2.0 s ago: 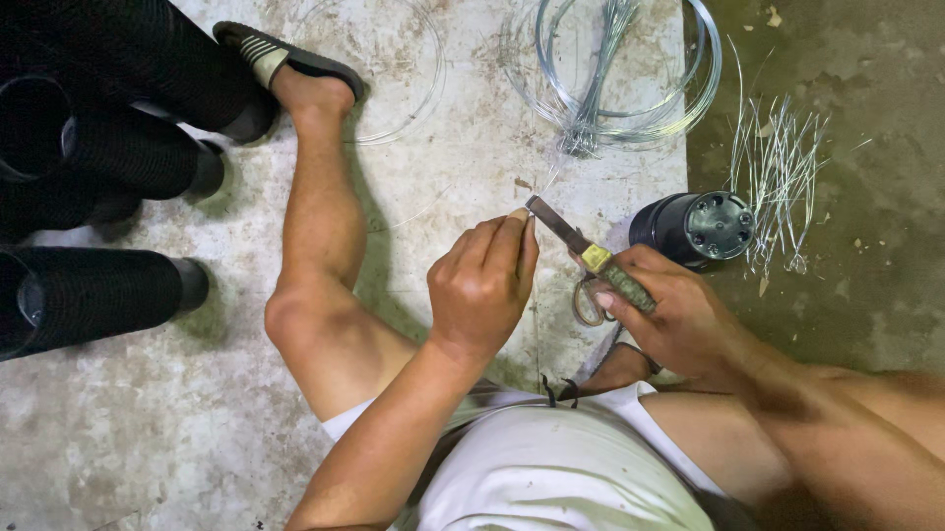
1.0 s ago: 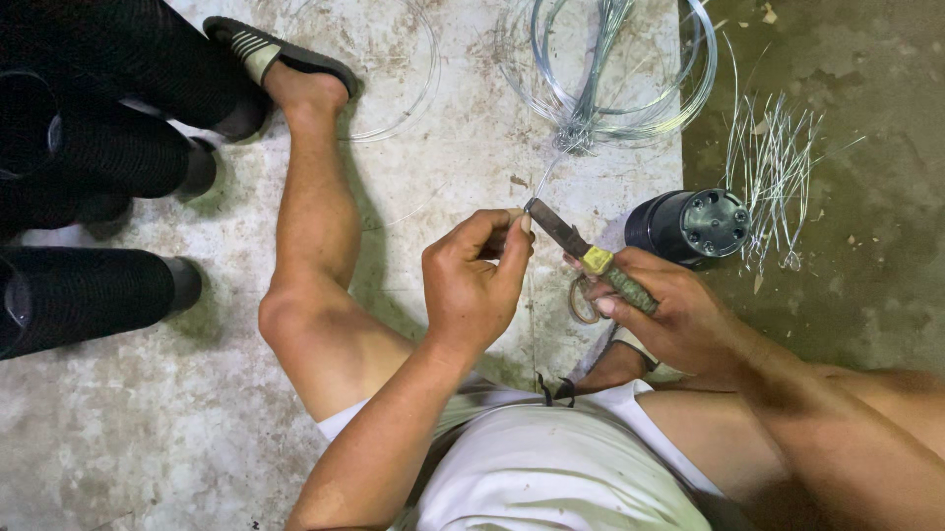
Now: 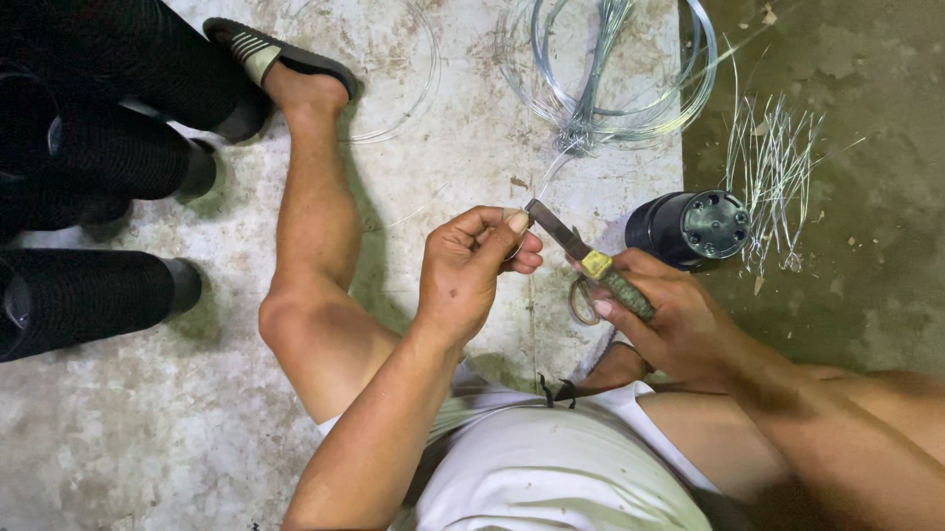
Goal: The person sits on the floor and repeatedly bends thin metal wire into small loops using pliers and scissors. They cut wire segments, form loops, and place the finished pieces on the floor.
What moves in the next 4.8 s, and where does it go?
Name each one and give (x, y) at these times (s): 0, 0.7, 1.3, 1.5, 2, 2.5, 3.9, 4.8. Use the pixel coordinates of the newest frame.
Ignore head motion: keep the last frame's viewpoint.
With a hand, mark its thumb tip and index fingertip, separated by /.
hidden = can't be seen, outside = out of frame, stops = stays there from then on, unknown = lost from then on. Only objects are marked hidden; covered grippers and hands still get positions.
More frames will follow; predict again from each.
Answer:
pliers with yellow and pink handles: (592, 263) (594, 265) (597, 267) (598, 268) (597, 267) (597, 270) (619, 233) (715, 230)
looped wire piece with long tails: (530, 205) (533, 209) (535, 212) (535, 213) (535, 217) (535, 218) (529, 215) (580, 248)
left hand: (517, 221)/(528, 229) (513, 225)/(526, 232) (524, 234)/(533, 237) (524, 238)/(531, 237) (526, 241)/(530, 236) (520, 246)/(528, 241) (515, 241)/(522, 222) (547, 273)/(555, 264)
right hand: (602, 308)/(590, 291) (601, 304)/(592, 286) (606, 311)/(591, 296) (607, 309)/(596, 298) (608, 316)/(589, 302) (605, 309)/(592, 297) (625, 278)/(623, 265) (691, 260)/(727, 241)

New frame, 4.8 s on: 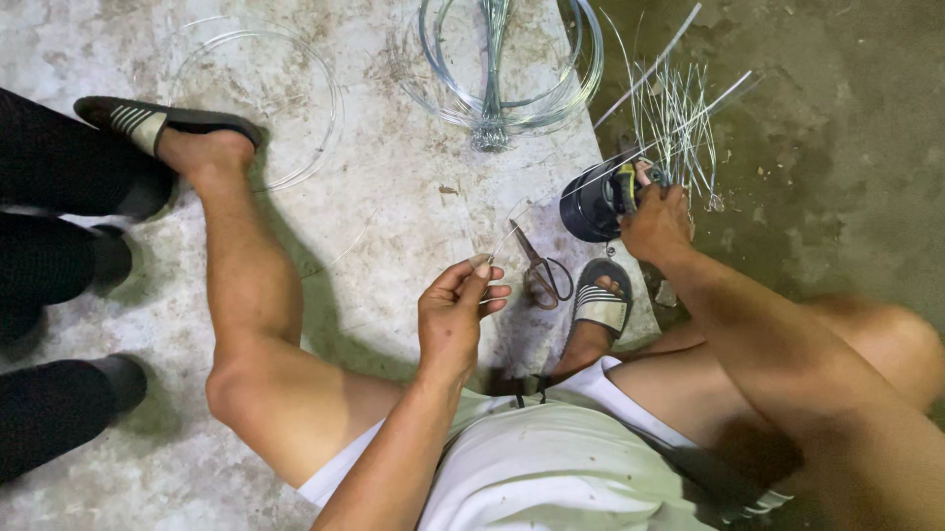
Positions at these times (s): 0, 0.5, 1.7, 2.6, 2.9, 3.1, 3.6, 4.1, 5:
looped wire piece with long tails: (509, 236) (531, 256) (573, 223) (737, 159) (720, 164) hidden hidden hidden hidden
left hand: (482, 270)/(489, 259) (503, 279)/(515, 276) (535, 281)/(541, 282) (483, 313)/(474, 301) (462, 301)/(452, 295) (438, 288)/(428, 290) (365, 257)/(352, 241) (504, 189)/(510, 179) (462, 152)/(458, 139)
right hand: (622, 218)/(650, 191) (520, 264)/(508, 258) (599, 181)/(596, 203) (753, 126)/(780, 110) (733, 129)/(765, 97) (684, 182)/(702, 139) (658, 235)/(643, 196) (608, 288)/(585, 234) (547, 325)/(527, 297)

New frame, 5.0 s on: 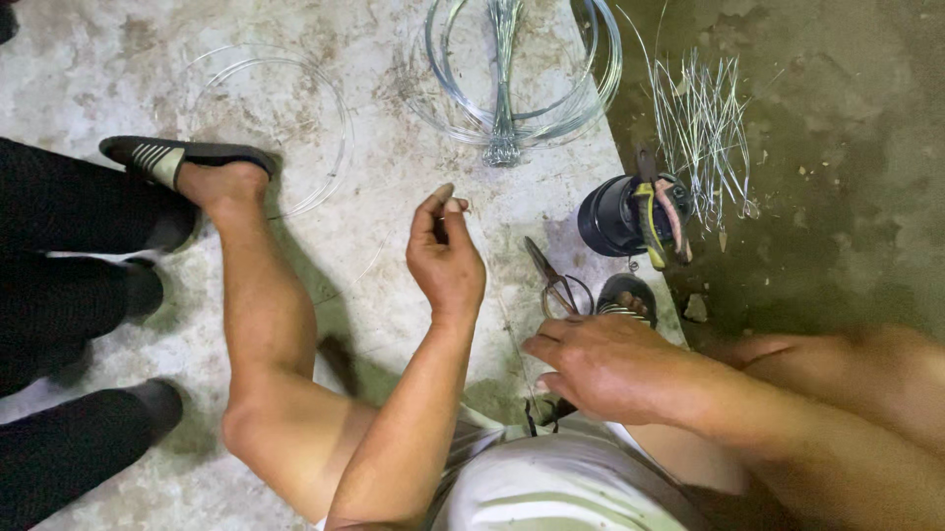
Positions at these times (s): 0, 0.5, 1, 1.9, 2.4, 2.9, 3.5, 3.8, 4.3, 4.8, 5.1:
long thin wire strand: (455, 202) (487, 302) (482, 296) (316, 303) (412, 379) (430, 369) (409, 371) (408, 372) (369, 416) (374, 441) (375, 430)
left hand: (452, 202)/(449, 186) (437, 325)/(455, 311) (341, 333)/(355, 315) (298, 324)/(310, 290) (385, 317)/(396, 291) (415, 322)/(419, 300) (338, 315)/(363, 287) (330, 323)/(358, 294) (176, 457)/(217, 427) (131, 507)/(171, 480) (123, 510)/(169, 505)
right hand: (548, 388)/(529, 353) (510, 286)/(504, 282) (573, 225)/(568, 217) (483, 314)/(461, 291) (466, 372)/(443, 349) (438, 332)/(410, 292) (433, 386)/(421, 353) (433, 374)/(431, 362) (486, 370)/(488, 362) (508, 386)/(516, 384) (517, 370)/(518, 356)

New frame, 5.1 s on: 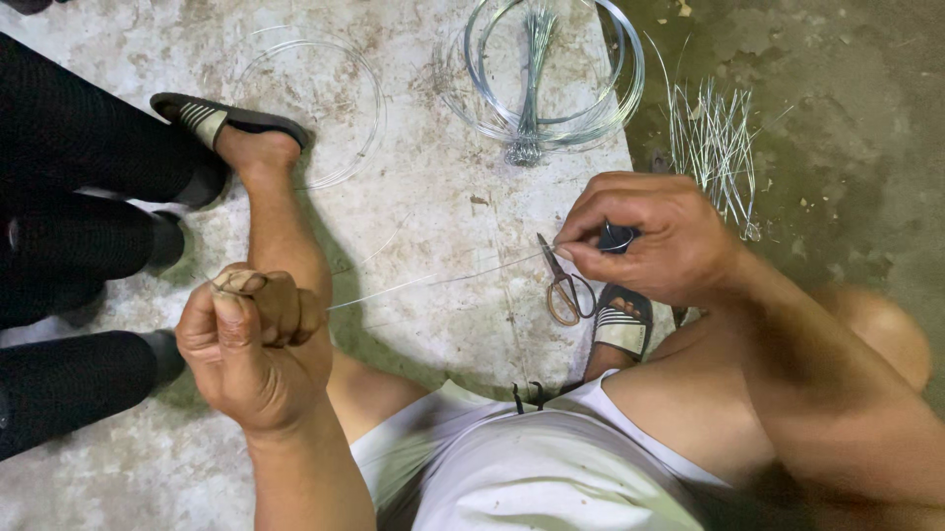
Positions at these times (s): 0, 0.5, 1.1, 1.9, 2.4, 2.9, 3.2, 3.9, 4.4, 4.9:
long thin wire strand: (440, 280) (450, 215) (464, 227) (463, 222) (515, 253) (470, 270) (471, 270) (475, 245) (484, 248) (515, 272)
left hand: (223, 303)/(257, 312) (466, 270)/(450, 261) (511, 242)/(513, 233) (502, 239)/(503, 235) (507, 249)/(509, 271) (508, 275)/(503, 280) (509, 281)/(506, 285) (504, 270)/(502, 276) (509, 273)/(504, 283) (507, 270)/(509, 288)
right hand: (563, 255)/(566, 242) (545, 219)/(547, 218) (528, 245)/(526, 244) (527, 241)/(523, 242) (521, 262)/(522, 248) (533, 271)/(523, 276) (530, 277)/(529, 286) (537, 276)/(528, 271) (527, 274)/(524, 272) (527, 279)/(531, 270)

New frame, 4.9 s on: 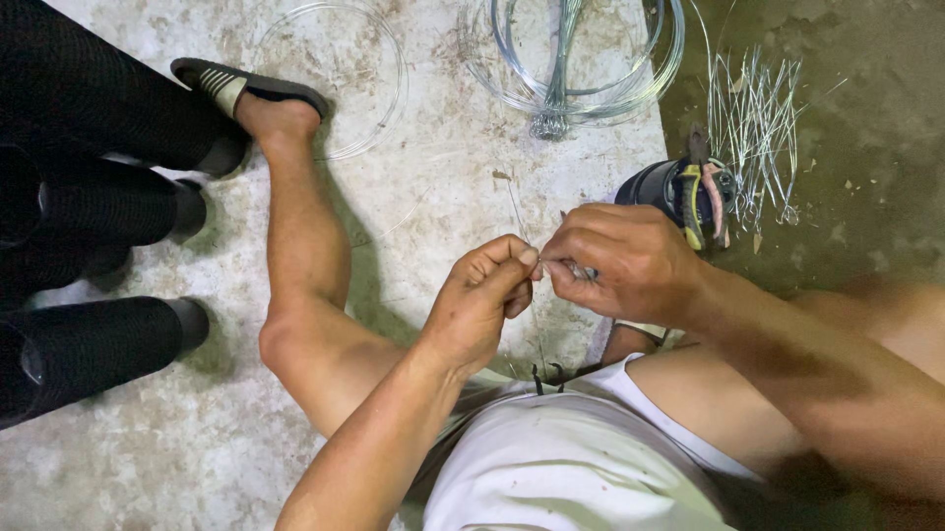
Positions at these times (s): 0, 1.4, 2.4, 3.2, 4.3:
long thin wire strand: (536, 260) (614, 200) (547, 228) (559, 201) (569, 184)
left hand: (527, 256)/(529, 275) (523, 264)/(522, 243) (541, 203)/(544, 184) (448, 202)/(438, 194) (436, 181)/(433, 174)
right hand: (549, 267)/(553, 258) (624, 202)/(623, 184) (559, 221)/(553, 224) (572, 209)/(573, 211) (575, 185)/(573, 187)

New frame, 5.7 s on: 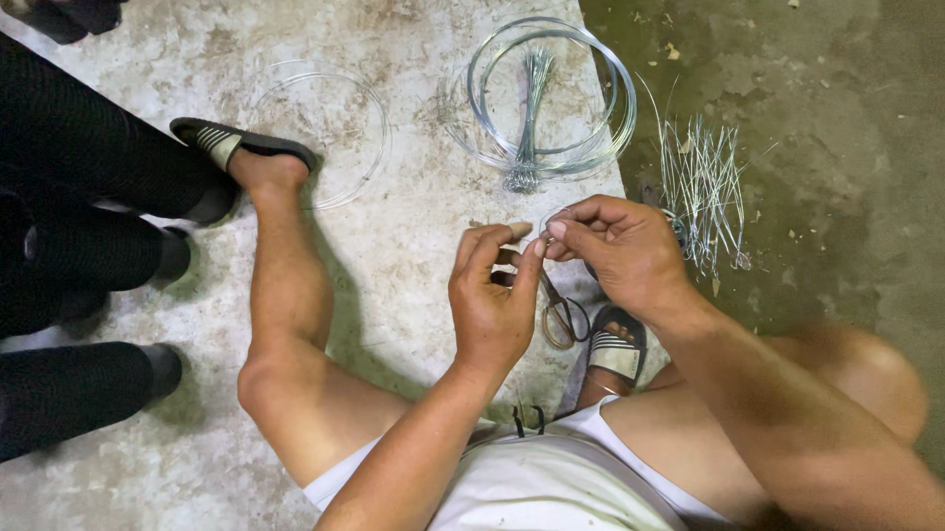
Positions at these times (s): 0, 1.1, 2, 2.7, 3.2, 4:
long thin wire strand: (545, 236) (545, 240) (541, 249) (537, 246) (532, 256) (525, 247)
short thin wire strand: (517, 254) (509, 306) (503, 324) stops
left hand: (536, 246)/(527, 230) (536, 253)/(538, 255) (527, 266)/(534, 269) (514, 261)/(519, 274) (517, 267)/(524, 275) (508, 252)/(517, 259)
right hand: (559, 231)/(553, 226) (565, 225)/(558, 220) (570, 219)/(558, 227) (576, 230)/(559, 222) (554, 239)/(549, 236) (540, 251)/(535, 245)

